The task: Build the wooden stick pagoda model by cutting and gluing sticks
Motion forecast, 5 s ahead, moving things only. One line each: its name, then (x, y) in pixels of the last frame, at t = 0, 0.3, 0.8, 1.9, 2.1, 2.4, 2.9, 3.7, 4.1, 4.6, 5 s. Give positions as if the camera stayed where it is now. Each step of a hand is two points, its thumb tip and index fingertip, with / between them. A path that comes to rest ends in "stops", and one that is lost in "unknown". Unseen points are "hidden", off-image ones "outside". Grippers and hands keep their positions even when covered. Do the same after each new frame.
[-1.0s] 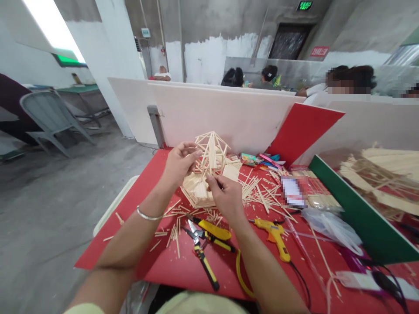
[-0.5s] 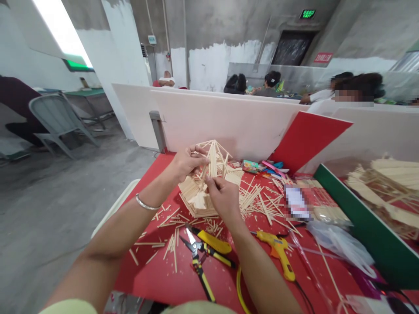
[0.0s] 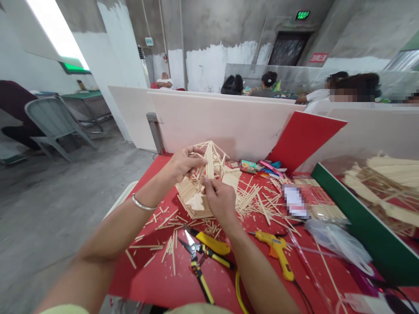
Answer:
yellow hot glue gun: (275, 245) (275, 245) (275, 245) (275, 245) (275, 245) (275, 245) (275, 245) (275, 245) (275, 245) (276, 244) (292, 201)
scissors with yellow and red handles: (239, 282) (239, 282) (239, 282) (239, 282) (239, 282) (239, 282) (241, 271) (240, 275) (242, 268) stops
short wooden stick: (207, 169) (207, 169) (207, 170) (206, 177) (206, 188) (206, 214) (220, 229) (227, 240) (224, 237) (215, 224) (198, 191)
left hand: (209, 162)/(204, 154) (209, 160)/(203, 154) (209, 159)/(203, 154) (199, 164)/(197, 166) (205, 192)/(204, 189) (211, 212)/(209, 212) (221, 238)/(222, 239) (226, 248)/(226, 256) (225, 244)/(225, 250) (216, 233)/(218, 234) (199, 201)/(202, 204)
right hand: (206, 178)/(205, 191) (205, 179)/(207, 190) (205, 181)/(208, 185) (206, 189)/(205, 197) (202, 204)/(203, 212) (219, 236)/(216, 230) (238, 250)/(233, 243) (231, 244)/(226, 243) (249, 243)/(246, 244) (280, 259)/(281, 254) (280, 219)/(284, 210)

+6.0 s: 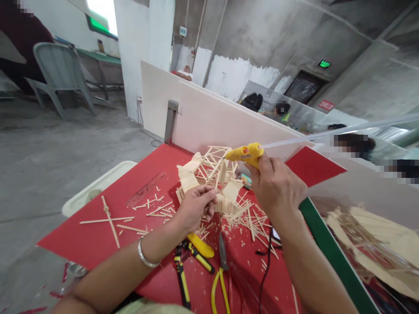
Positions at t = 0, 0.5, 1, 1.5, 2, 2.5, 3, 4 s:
yellow hot glue gun: (248, 154) (248, 153) (247, 151) (244, 159) (245, 162) (245, 162) (245, 165) (220, 194)
left hand: (220, 190)/(215, 193) (220, 188)/(215, 190) (221, 187)/(217, 189) (218, 185)/(216, 187) (218, 184)/(217, 187) (220, 183)/(218, 186) (220, 183)/(216, 187) (215, 183)/(213, 188)
right hand: (250, 166)/(260, 153) (251, 163)/(260, 152) (250, 162)/(260, 149) (249, 170)/(258, 160) (250, 173)/(259, 165) (249, 173)/(259, 164) (250, 176)/(258, 165) (243, 200)/(229, 192)

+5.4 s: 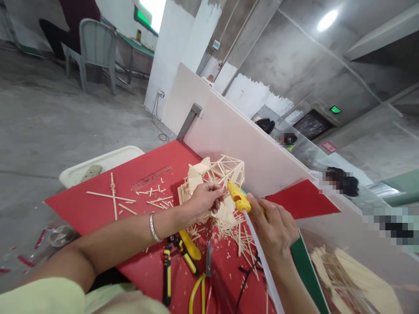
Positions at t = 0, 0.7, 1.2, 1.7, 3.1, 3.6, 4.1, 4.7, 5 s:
yellow hot glue gun: (239, 198) (251, 189) (254, 186) (255, 186) (259, 176) stops
left hand: (224, 190)/(222, 195) (224, 189)/(222, 194) (227, 188)/(224, 194) (227, 187)/(225, 190) (230, 182)/(225, 189) (228, 183)/(226, 189) (227, 184)/(228, 191) stops
right hand: (249, 207)/(250, 196) (255, 199)/(260, 190) (258, 196)/(265, 190) (259, 196)/(266, 189) (261, 187)/(271, 181) (261, 187)/(271, 178) (261, 188)/(268, 179) stops

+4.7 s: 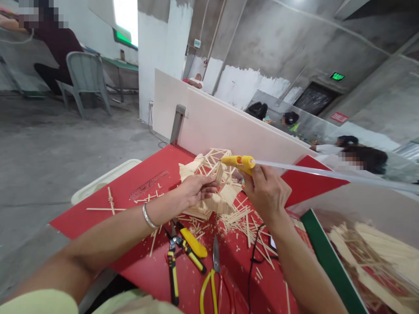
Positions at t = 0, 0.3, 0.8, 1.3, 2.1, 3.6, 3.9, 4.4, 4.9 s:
yellow hot glue gun: (240, 162) (240, 163) (244, 162) (245, 162) (244, 162) (243, 163) (242, 163) (253, 164) (243, 166)
right hand: (246, 173)/(251, 164) (246, 174)/(252, 165) (249, 174)/(255, 163) (248, 173)/(255, 164) (248, 174)/(254, 164) (247, 174)/(254, 165) (246, 174)/(253, 165) (251, 176)/(262, 176) (248, 175)/(255, 173)

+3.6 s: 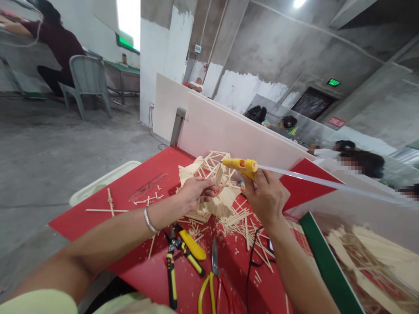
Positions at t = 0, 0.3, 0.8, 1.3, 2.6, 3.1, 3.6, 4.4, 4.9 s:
yellow hot glue gun: (242, 166) (241, 166) (251, 166) (242, 169) (244, 161) (241, 160) (243, 161) (246, 159) (241, 162)
right hand: (246, 176)/(253, 168) (245, 177)/(251, 168) (249, 178)/(260, 178) (247, 177)/(254, 175) (250, 172)/(255, 166) (248, 170)/(252, 163) (249, 169)/(254, 165) (250, 169)/(256, 163) (247, 172)/(251, 165)

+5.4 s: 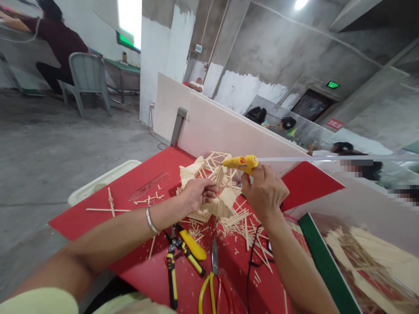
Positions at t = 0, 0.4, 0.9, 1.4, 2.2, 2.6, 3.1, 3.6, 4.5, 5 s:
yellow hot glue gun: (243, 163) (243, 163) (245, 163) (246, 163) (260, 165) (261, 177) (250, 168) (241, 165) stops
short wooden stick: (215, 173) (215, 172) (215, 173) (215, 173) (222, 166) (222, 168) (223, 168) (222, 168) stops
left hand: (214, 182)/(216, 188) (214, 183)/(216, 188) (215, 183)/(216, 188) (214, 181)/(216, 186) (215, 167)/(220, 167) (220, 166)/(219, 167) (227, 167)/(220, 169) (226, 166)/(219, 168) (226, 166)/(219, 169) (212, 185)/(217, 180)
right hand: (249, 173)/(254, 166) (249, 173)/(254, 166) (251, 174)/(255, 165) (251, 173)/(255, 167) (257, 172)/(264, 172) (250, 181)/(259, 187) (241, 176)/(243, 176) (236, 174)/(236, 173) stops

